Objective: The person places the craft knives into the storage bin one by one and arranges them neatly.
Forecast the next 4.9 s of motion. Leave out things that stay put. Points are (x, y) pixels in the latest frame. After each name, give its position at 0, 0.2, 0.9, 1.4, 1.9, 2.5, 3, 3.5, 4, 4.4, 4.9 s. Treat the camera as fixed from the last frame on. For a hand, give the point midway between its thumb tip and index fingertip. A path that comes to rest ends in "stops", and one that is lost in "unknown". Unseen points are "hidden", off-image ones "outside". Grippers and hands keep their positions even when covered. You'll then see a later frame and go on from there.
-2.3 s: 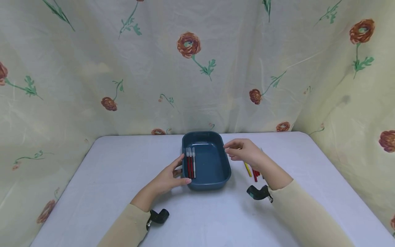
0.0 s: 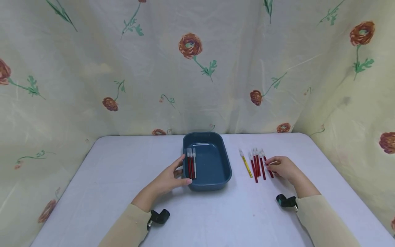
red craft knife with clear cap: (267, 164) (267, 164) (269, 164) (270, 164) (268, 160) (258, 151) (242, 147) (224, 149) (213, 153) (206, 157) (202, 159)
right hand: (266, 163) (266, 164) (267, 165) (268, 164) (266, 160) (256, 151) (243, 148) (227, 149) (215, 153) (209, 156) (205, 158)

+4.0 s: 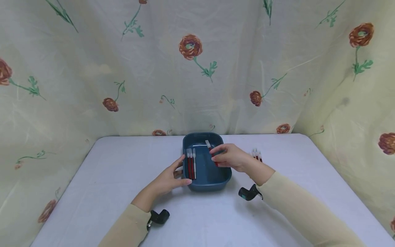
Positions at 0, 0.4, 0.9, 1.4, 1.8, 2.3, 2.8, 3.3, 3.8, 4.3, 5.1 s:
red craft knife with clear cap: (213, 154) (206, 157) (202, 160) (199, 162) stops
right hand: (215, 153) (209, 156) (205, 159) (203, 161) (202, 162) (203, 161) (207, 155) (219, 152) (234, 151) (251, 153) (261, 162)

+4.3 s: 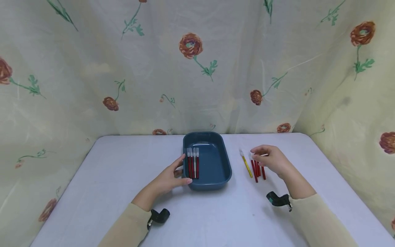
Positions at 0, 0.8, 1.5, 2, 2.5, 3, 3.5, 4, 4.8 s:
red craft knife with clear cap: (262, 165) (262, 165) (263, 164) (265, 165) (266, 165) (265, 159) (255, 152) (237, 148) (214, 150)
right hand: (252, 152) (261, 161) (261, 164) (264, 165) (264, 165) (262, 158) (253, 151) (237, 148) (217, 150)

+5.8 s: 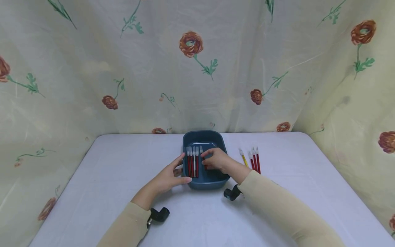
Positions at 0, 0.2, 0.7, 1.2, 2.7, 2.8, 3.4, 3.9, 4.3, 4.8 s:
right hand: (206, 157) (206, 158) (205, 159) (208, 155) (245, 151) (248, 152) (256, 156) (258, 159) (258, 161) (260, 163)

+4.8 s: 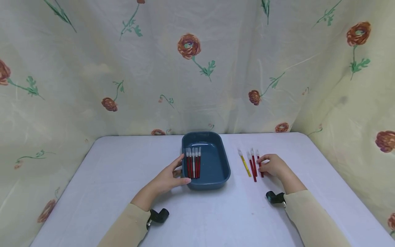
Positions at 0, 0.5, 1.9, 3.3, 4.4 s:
red craft knife with clear cap: (260, 163) (262, 163) (241, 152) (208, 150) (202, 162)
right hand: (258, 164) (260, 163) (240, 150) (211, 150) (206, 160)

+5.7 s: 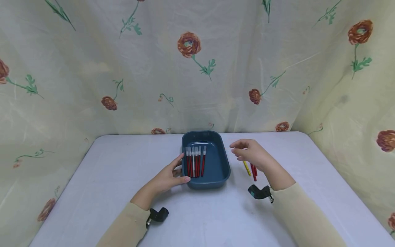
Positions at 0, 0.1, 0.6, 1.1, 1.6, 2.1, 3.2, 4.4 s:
red craft knife with clear cap: (254, 163) (254, 163) (254, 163) (254, 163) (254, 161) (257, 162) (258, 160) (239, 151)
right hand: (234, 147) (237, 148) (251, 151) (255, 158) (254, 162) (256, 163) (257, 158) (239, 148)

